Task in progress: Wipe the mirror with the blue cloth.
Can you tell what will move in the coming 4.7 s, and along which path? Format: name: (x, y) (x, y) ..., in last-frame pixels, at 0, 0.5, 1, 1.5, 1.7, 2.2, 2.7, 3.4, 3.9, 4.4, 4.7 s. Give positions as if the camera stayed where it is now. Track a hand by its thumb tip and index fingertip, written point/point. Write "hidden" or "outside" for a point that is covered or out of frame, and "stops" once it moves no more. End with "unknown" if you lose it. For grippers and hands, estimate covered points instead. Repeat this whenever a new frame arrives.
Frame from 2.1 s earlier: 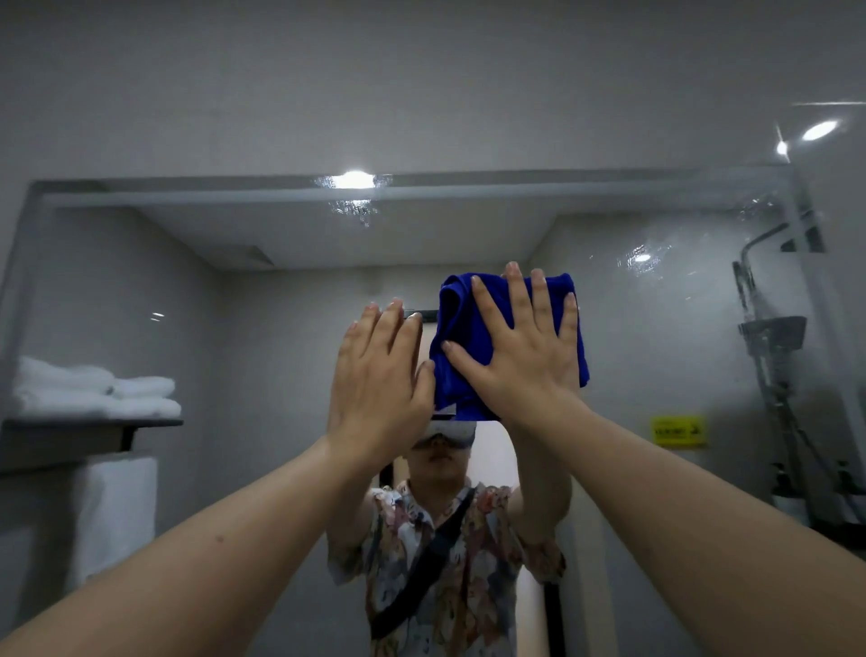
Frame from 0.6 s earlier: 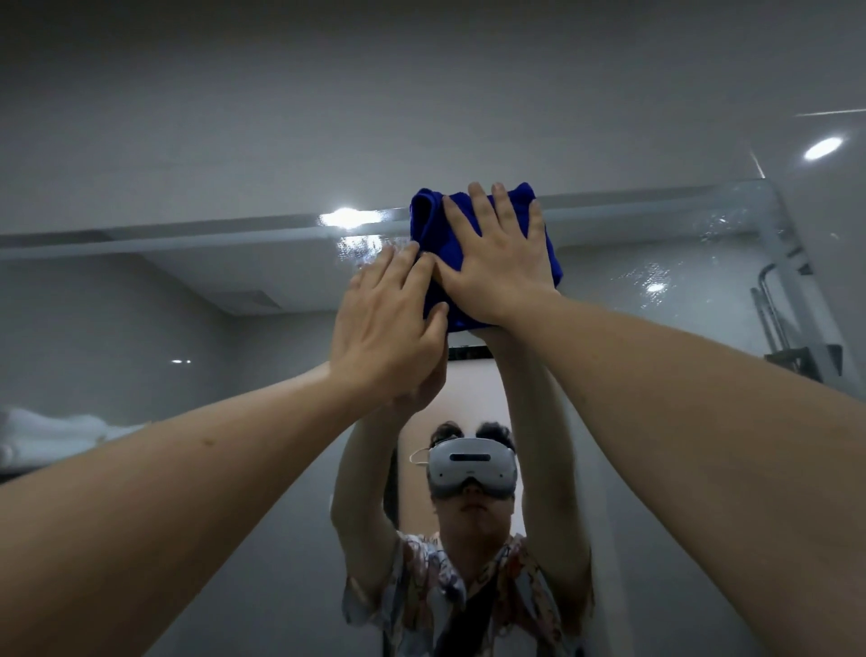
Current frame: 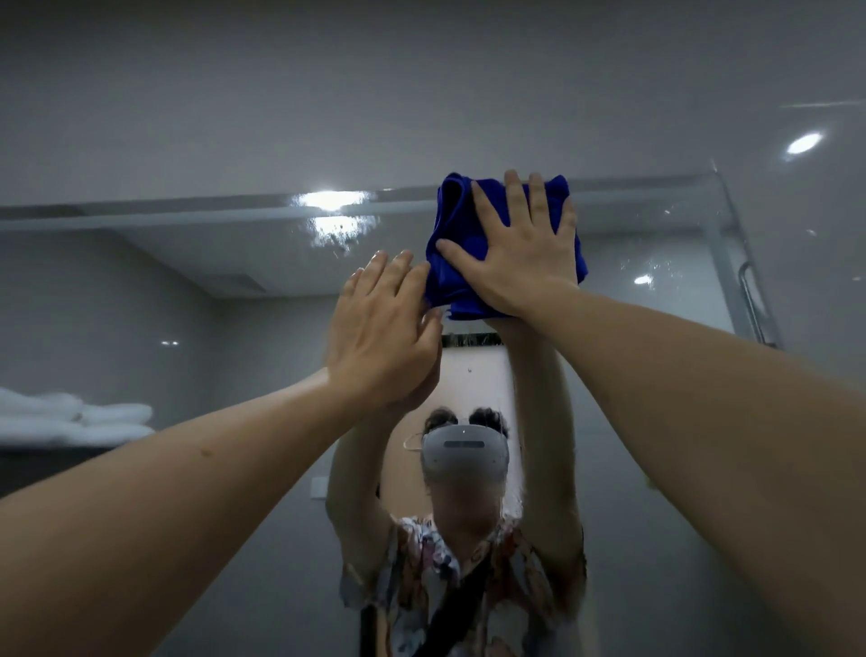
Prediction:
blue cloth: (506, 245) (519, 300) (516, 363) (529, 490) (538, 534) outside outside outside outside outside outside
left hand: (437, 307)/(420, 261) (437, 346)/(428, 298) (411, 414)/(402, 359) (419, 525)/(419, 450) (427, 566)/(428, 486) outside/(427, 594) outside outside outside outside outside
right hand: (444, 238)/(480, 180) (454, 297)/(498, 238) (456, 358)/(504, 298) (461, 488)/(515, 411) (462, 533)/(516, 450) outside/(507, 575) outside outside outside outside outside

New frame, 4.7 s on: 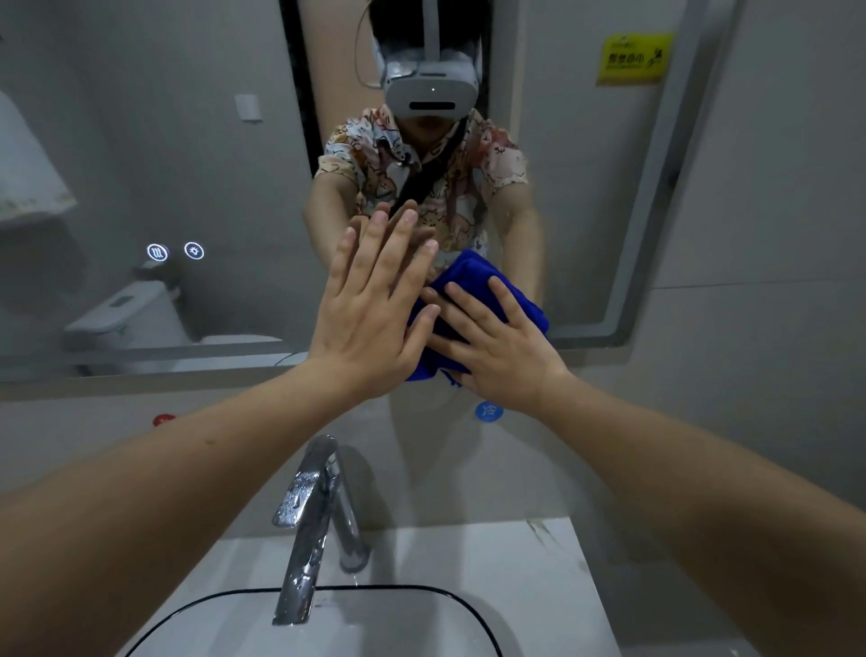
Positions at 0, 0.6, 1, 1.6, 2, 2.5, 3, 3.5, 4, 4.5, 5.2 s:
blue cloth: (475, 316) (507, 323) (510, 278) (519, 22) outside outside outside outside outside outside outside
left hand: (430, 297)/(422, 234) (450, 274)/(444, 206) (444, 234)/(438, 162) (412, 21)/outside outside outside outside outside outside outside outside
right hand: (447, 360)/(419, 314) (464, 347)/(464, 293) (460, 293)/(491, 216) (439, 35)/outside outside outside outside unknown

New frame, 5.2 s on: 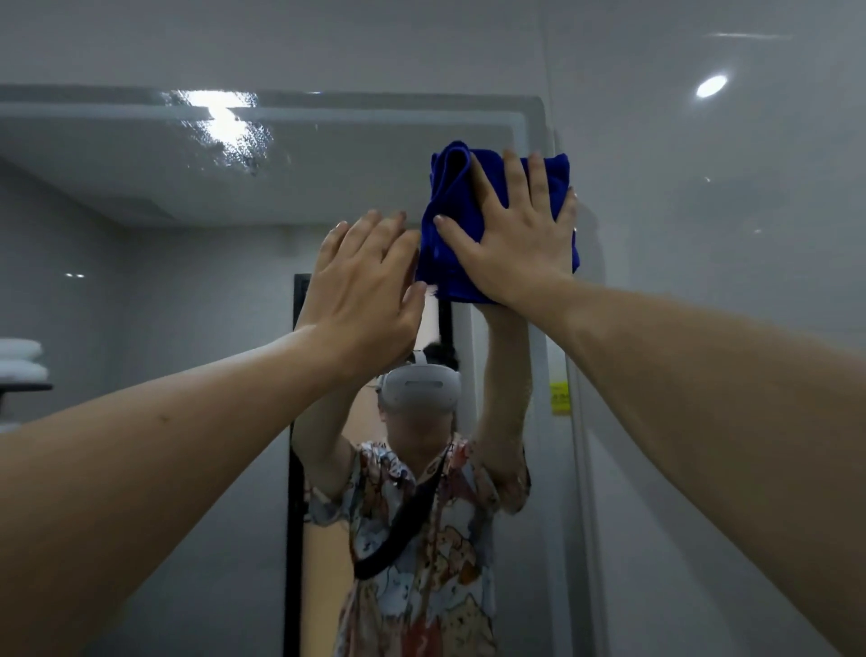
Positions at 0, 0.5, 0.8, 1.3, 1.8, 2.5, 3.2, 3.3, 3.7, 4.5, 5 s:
blue cloth: (499, 224) (505, 341) (511, 418) (521, 504) outside outside outside outside outside outside outside
left hand: (420, 282)/(410, 235) (405, 394)/(391, 334) (417, 484)/(408, 412) (434, 607)/(419, 521) outside outside outside outside outside outside outside
right hand: (443, 214)/(479, 153) (446, 336)/(484, 270) (450, 416)/(489, 346) (459, 507)/(499, 433) outside/(518, 623) outside outside outside outside outside outside

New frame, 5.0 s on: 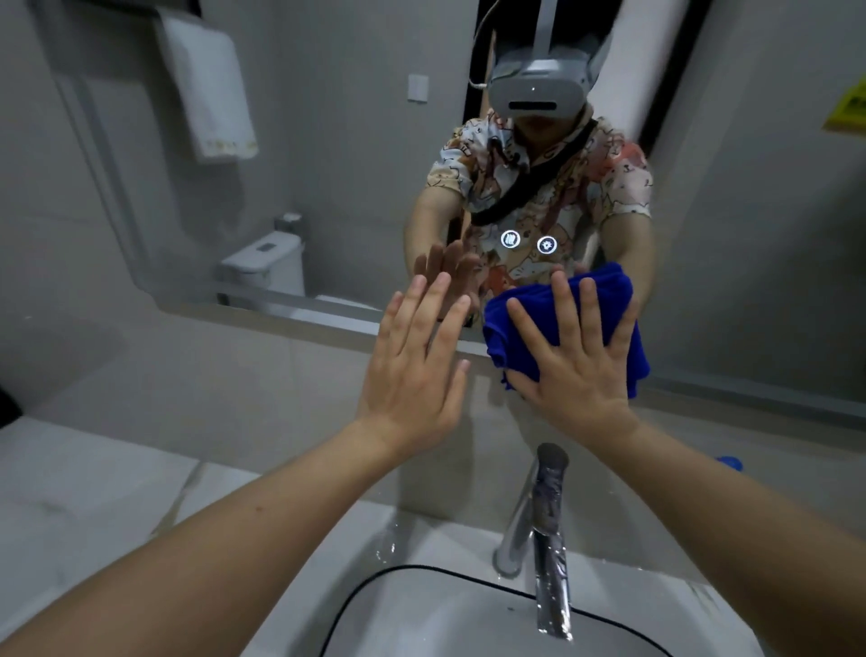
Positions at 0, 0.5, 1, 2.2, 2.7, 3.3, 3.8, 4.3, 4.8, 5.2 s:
blue cloth: (566, 332) (544, 325) (463, 306) (193, 255) (140, 206) (127, 130) (239, 151) (371, 167) (435, 187) (461, 189)
left hand: (461, 355)/(455, 292) (441, 338)/(441, 276) (381, 307)/(379, 248) (99, 252)/(76, 189) (60, 219)/(40, 159) (48, 163)/(6, 82) (139, 186)/(107, 100) (278, 208)/(257, 121) (337, 236)/(320, 141) (349, 237)/(329, 136)
right hand: (510, 358)/(523, 291) (484, 347)/(499, 288) (410, 332)/(410, 274) (172, 292)/(134, 229) (109, 235)/(73, 166) (89, 165)/(43, 80) (198, 185)/(160, 101) (319, 202)/(289, 114) (375, 229)/(356, 129) (407, 234)/(405, 132)

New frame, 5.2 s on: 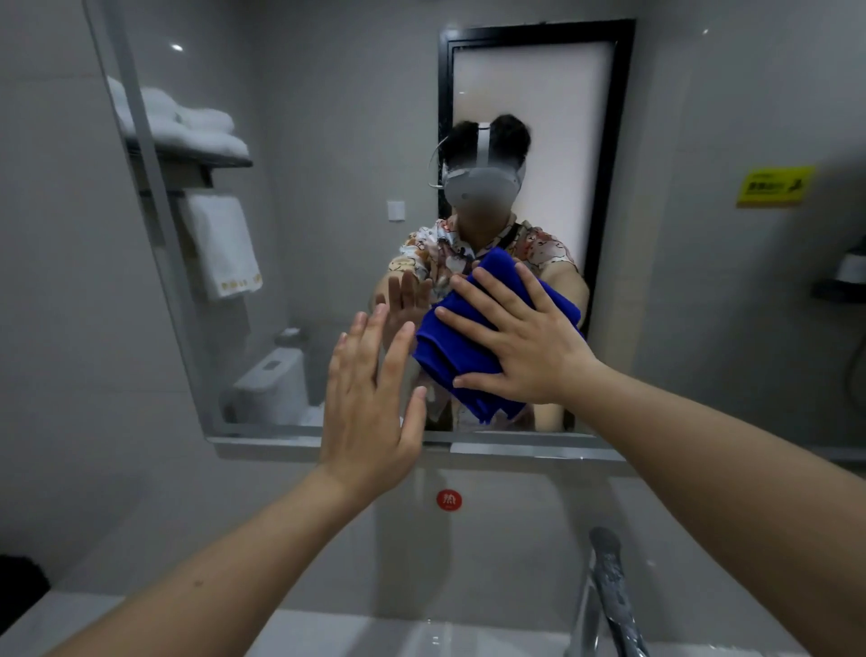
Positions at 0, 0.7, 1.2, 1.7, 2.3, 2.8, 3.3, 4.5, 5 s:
blue cloth: (494, 333) (588, 342) (721, 348) (847, 357) outside outside outside (567, 249) (486, 258)
left hand: (420, 386)/(402, 318) (559, 392)/(555, 325) (667, 393)/(666, 326) (802, 388)/(812, 318) outside outside outside/(863, 253) (434, 309)/(429, 277) (382, 317)/(379, 287)
right hand: (457, 372)/(445, 298) (548, 380)/(536, 303) (674, 381)/(675, 308) (791, 386)/(802, 316) outside outside (861, 245)/outside (506, 248)/(557, 174) (426, 271)/(454, 192)

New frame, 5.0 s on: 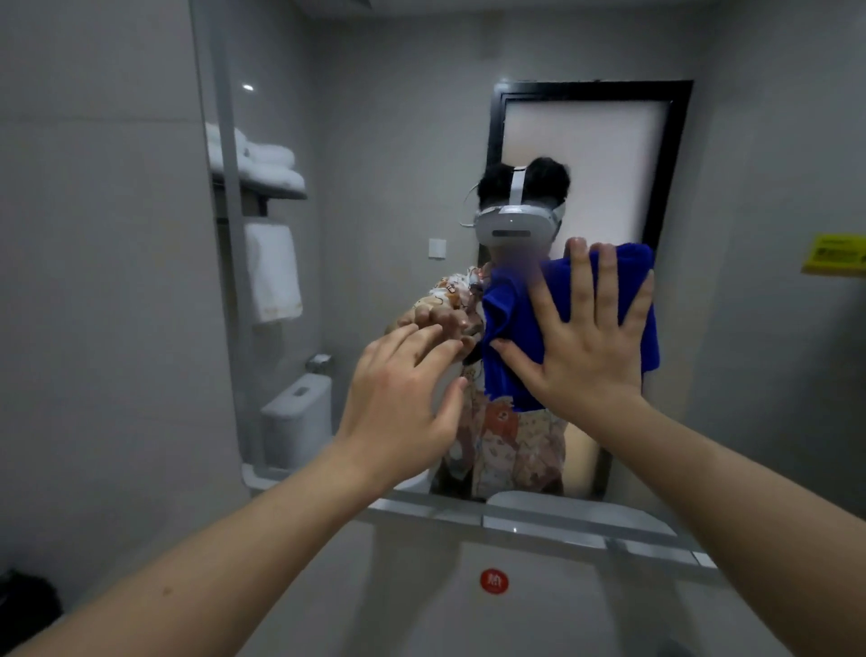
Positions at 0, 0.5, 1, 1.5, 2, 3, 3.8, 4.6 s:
blue cloth: (570, 326) (372, 310) (262, 278) (239, 209) (240, 132) (472, 165) (541, 176) (684, 191)
left hand: (455, 383)/(451, 348) (283, 373)/(294, 340) (149, 329)/(167, 301) (156, 262)/(178, 232) (156, 201)/(178, 169) (396, 246)/(404, 205) (507, 267)/(506, 222) (689, 280)/(677, 227)
right hand: (501, 334)/(540, 255) (321, 324)/(331, 253) (221, 288)/(228, 217) (192, 216)/(207, 140) (187, 127)/(202, 49) (417, 161)/(450, 79) (478, 177)/(514, 88) (616, 201)/(663, 104)

